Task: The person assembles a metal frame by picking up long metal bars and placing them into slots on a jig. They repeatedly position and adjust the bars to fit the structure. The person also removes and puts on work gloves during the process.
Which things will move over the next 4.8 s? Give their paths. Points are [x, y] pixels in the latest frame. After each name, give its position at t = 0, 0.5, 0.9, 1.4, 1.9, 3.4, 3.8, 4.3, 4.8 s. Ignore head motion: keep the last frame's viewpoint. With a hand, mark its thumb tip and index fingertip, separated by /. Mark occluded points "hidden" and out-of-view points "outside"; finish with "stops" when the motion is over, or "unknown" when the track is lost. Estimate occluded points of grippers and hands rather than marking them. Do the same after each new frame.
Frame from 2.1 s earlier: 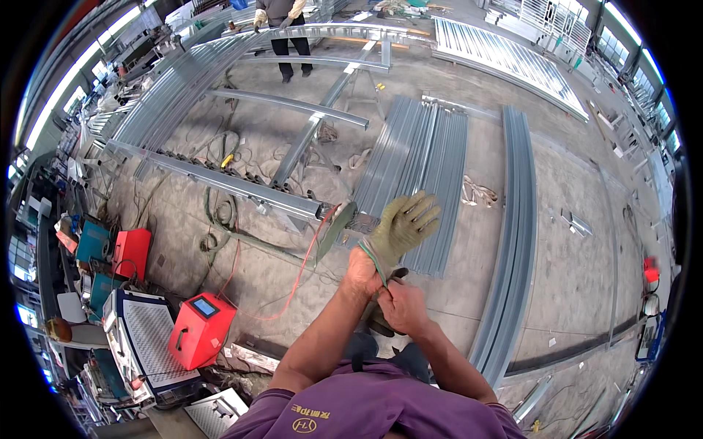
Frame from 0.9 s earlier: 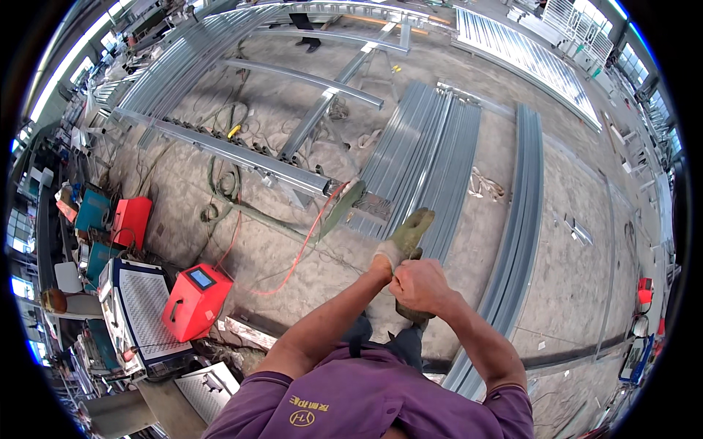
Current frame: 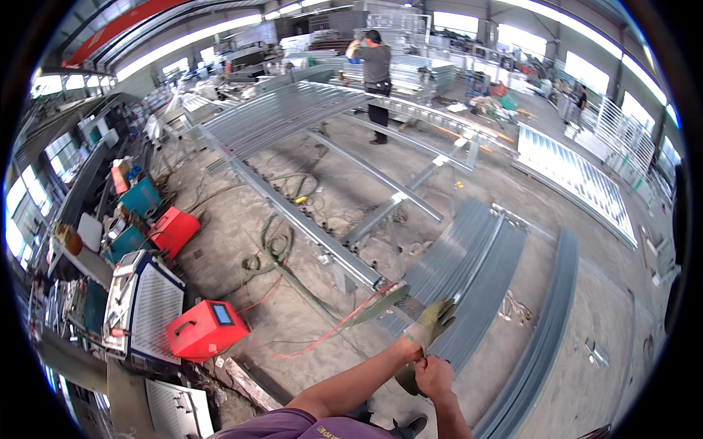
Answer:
olive green work glove: [408, 379] [407, 364] [414, 377] [425, 380] [443, 386] [446, 399] [447, 396] [444, 398] [442, 405]
left hand: [438, 306]/[448, 301] [443, 299]/[445, 299] [431, 337]/[432, 328] [434, 325]/[432, 317] [444, 318]/[433, 305] [451, 291]/[464, 293] [463, 298]/[457, 304] [451, 341]/[438, 328] [442, 337]/[436, 343]
right hand: [420, 359]/[425, 366] [412, 352]/[423, 353] [415, 360]/[428, 359] [418, 360]/[426, 359] [430, 365]/[439, 363] [440, 372]/[448, 374] [445, 379]/[453, 376] [442, 379]/[446, 376] [434, 384]/[437, 385]

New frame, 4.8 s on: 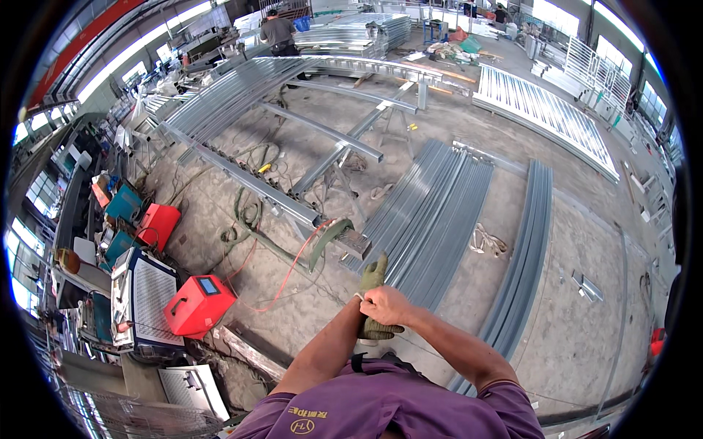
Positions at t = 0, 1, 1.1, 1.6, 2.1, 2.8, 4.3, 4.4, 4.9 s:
olive green work glove: [378, 328] [373, 331] [374, 334] [381, 342] [408, 311] [408, 271] [369, 252] [374, 252] [360, 266]
left hand: [384, 264]/[383, 273] [351, 231]/[396, 217] [353, 230]/[398, 217] [379, 233]/[402, 228] [392, 242]/[400, 256] [391, 281]/[397, 247] [346, 268]/[349, 284] [340, 262]/[340, 276] [363, 259]/[370, 262]
right hand: [364, 305]/[371, 307] [372, 305]/[376, 307] [373, 309]/[379, 312] [377, 316]/[385, 320] [422, 307]/[416, 299] [423, 256]/[413, 251] [384, 251]/[383, 247] [382, 252]/[381, 249] [370, 255]/[369, 256]

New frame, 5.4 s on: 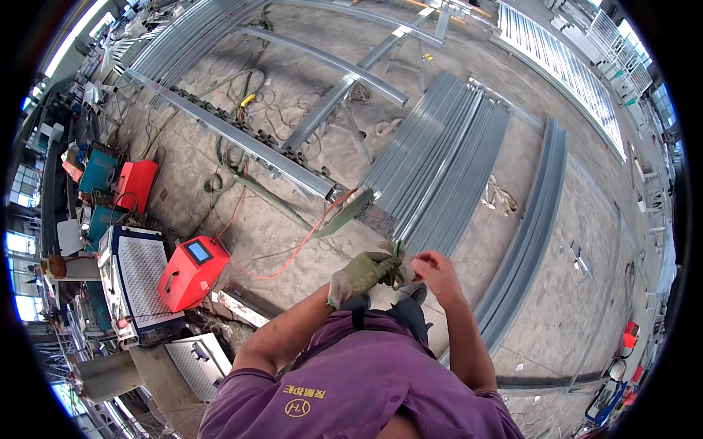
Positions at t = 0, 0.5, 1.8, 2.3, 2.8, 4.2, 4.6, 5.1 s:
olive green work glove: [397, 267] [407, 256] [407, 264] [389, 244] [406, 236] [400, 268] [406, 252] [429, 213]
left hand: [395, 263]/[401, 267] [393, 254]/[394, 262] [410, 281]/[402, 277] [408, 286]/[405, 276] [413, 280]/[407, 277] [408, 300]/[405, 294] [415, 295]/[402, 281] [437, 270]/[429, 255]
right hand: [413, 264]/[412, 264] [426, 263]/[428, 259] [414, 263]/[411, 261] [400, 251]/[396, 247] [415, 241]/[409, 233] [389, 268]/[386, 247] [399, 260]/[389, 234] [418, 193]/[409, 176]

